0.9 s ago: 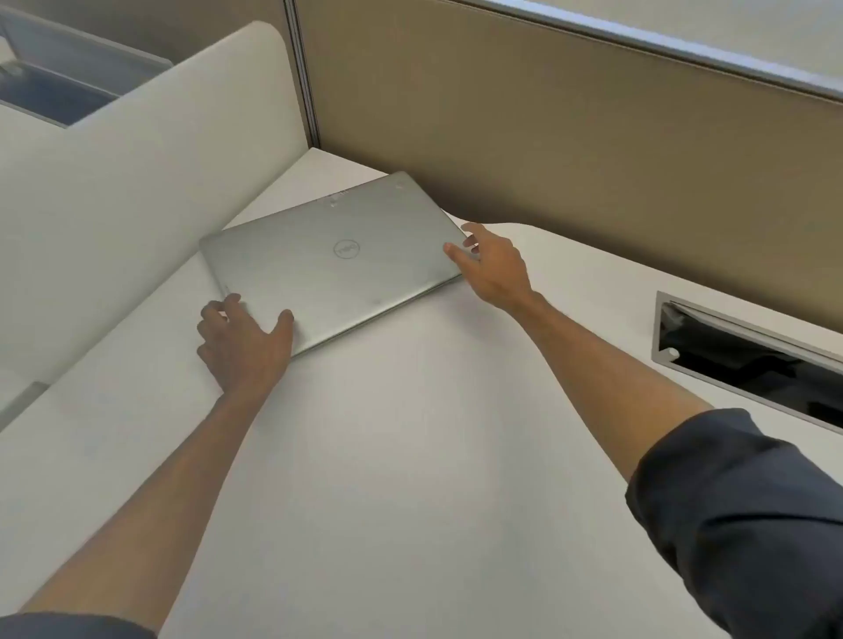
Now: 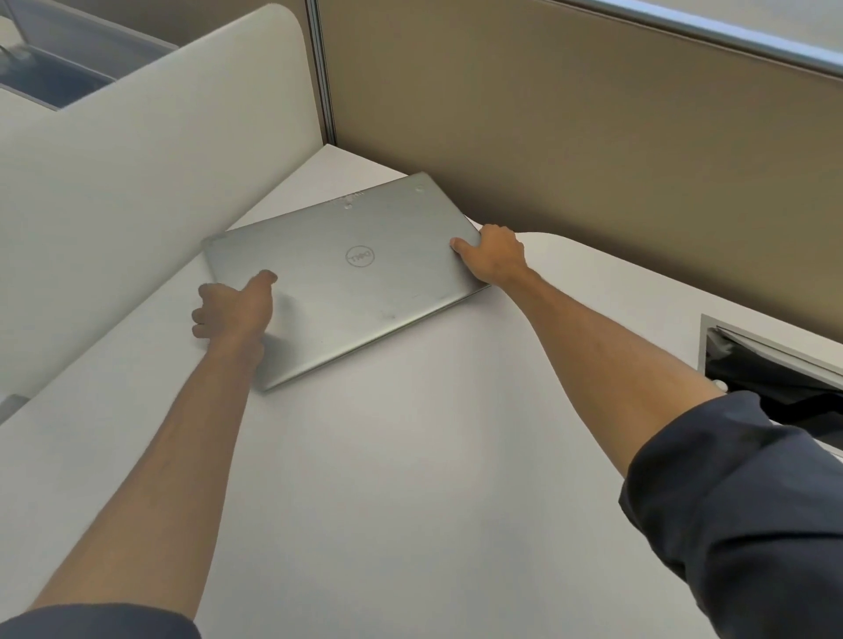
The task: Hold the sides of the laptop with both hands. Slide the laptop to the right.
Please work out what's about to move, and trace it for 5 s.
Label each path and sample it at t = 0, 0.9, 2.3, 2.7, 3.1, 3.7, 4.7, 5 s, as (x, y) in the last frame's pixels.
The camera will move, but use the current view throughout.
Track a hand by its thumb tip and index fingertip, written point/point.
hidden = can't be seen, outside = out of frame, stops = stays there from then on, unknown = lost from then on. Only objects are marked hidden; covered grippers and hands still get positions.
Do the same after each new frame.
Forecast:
silver Dell laptop: (358, 261) (380, 311) (456, 459) (489, 516) (533, 586) outside outside outside
left hand: (269, 275)/(228, 295) (287, 351)/(262, 351) (339, 519)/(310, 511) (360, 592)/(321, 559) outside/(349, 627) outside outside outside
right hand: (454, 238)/(479, 247) (479, 266)/(499, 287) (587, 407)/(599, 429) (628, 460)/(640, 481) (682, 528)/(690, 553) (742, 616)/(745, 632) outside outside

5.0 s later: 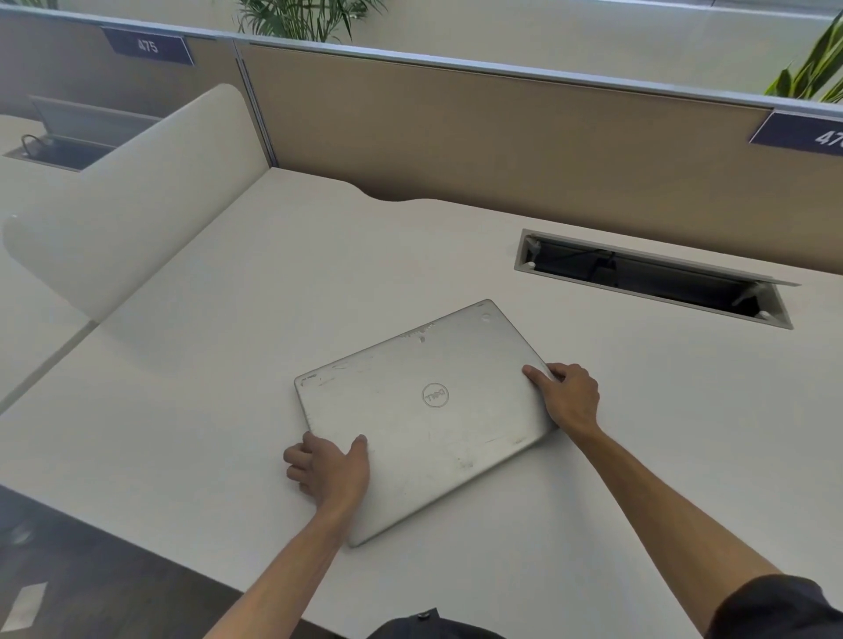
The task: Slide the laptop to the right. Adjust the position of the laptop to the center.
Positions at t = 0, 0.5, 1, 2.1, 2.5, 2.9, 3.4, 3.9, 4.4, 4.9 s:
silver Dell laptop: (433, 399) (434, 401) (434, 400) (452, 394) (461, 390) (470, 382) (469, 383) (470, 383) stops
left hand: (361, 440)/(320, 446) (366, 443)/(314, 436) (352, 420)/(316, 439) (365, 345)/(342, 366) (382, 330)/(358, 351) (397, 314)/(373, 333) (404, 336)/(369, 338) (401, 418)/(363, 349) (382, 444)/(359, 355) (385, 431)/(356, 352)
right hand: (528, 366)/(536, 380) (510, 365)/(532, 351) (512, 350)/(524, 366) (544, 395)/(582, 423) (560, 403)/(585, 428) (571, 400)/(588, 427) (552, 415)/(567, 417) (516, 457)/(591, 416) (508, 483)/(582, 417) (503, 475)/(573, 419)

